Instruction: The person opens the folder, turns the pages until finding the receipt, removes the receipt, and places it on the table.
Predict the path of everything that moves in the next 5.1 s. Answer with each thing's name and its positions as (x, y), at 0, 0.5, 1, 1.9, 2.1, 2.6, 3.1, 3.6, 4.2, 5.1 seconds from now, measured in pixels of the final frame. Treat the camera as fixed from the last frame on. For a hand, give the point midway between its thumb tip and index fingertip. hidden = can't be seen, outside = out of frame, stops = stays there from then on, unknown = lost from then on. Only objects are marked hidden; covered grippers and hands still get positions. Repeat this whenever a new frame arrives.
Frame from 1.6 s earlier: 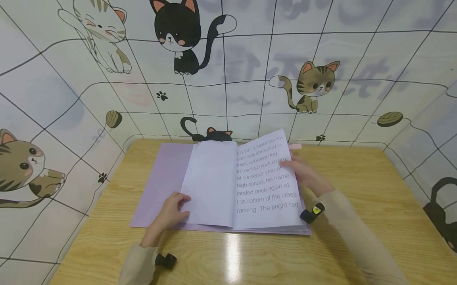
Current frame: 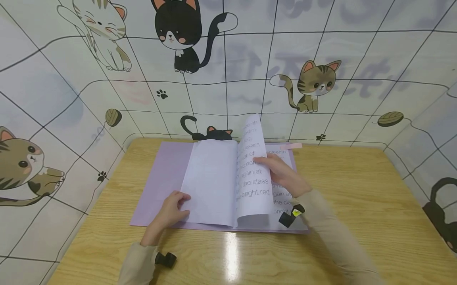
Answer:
white printed page: (253, 170) (242, 169) (232, 170) (222, 172) (220, 173) (218, 173) (215, 177) (211, 178) (208, 181) (209, 182)
left hand: (191, 207) (191, 207) (196, 206) (212, 202) (215, 202) (201, 197) (190, 195) (185, 195) (182, 196) (185, 203)
right hand: (253, 157) (243, 157) (234, 159) (219, 163) (216, 165) (211, 169) (210, 171) (218, 170) (235, 166) (265, 162)

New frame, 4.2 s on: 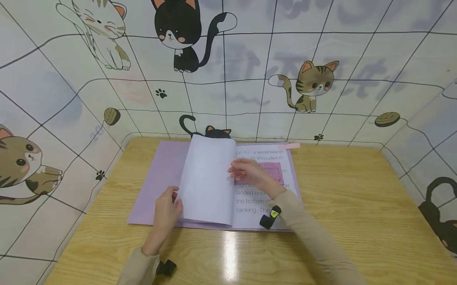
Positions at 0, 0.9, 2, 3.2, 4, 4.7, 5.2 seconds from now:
left hand: (180, 195) (184, 202) (185, 206) (189, 206) stops
right hand: (234, 166) (264, 162) (283, 162) (277, 169) (276, 170) (279, 168) (284, 167)

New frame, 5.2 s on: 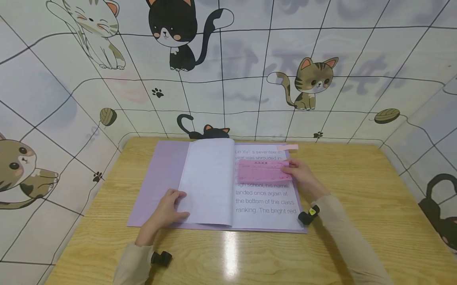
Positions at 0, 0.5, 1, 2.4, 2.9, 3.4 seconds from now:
pink paper receipt: (265, 171) (278, 170) (297, 173) (334, 187) (333, 190) (332, 190)
right hand: (283, 166) (299, 166) (318, 171) (355, 182) (353, 184) (352, 184)

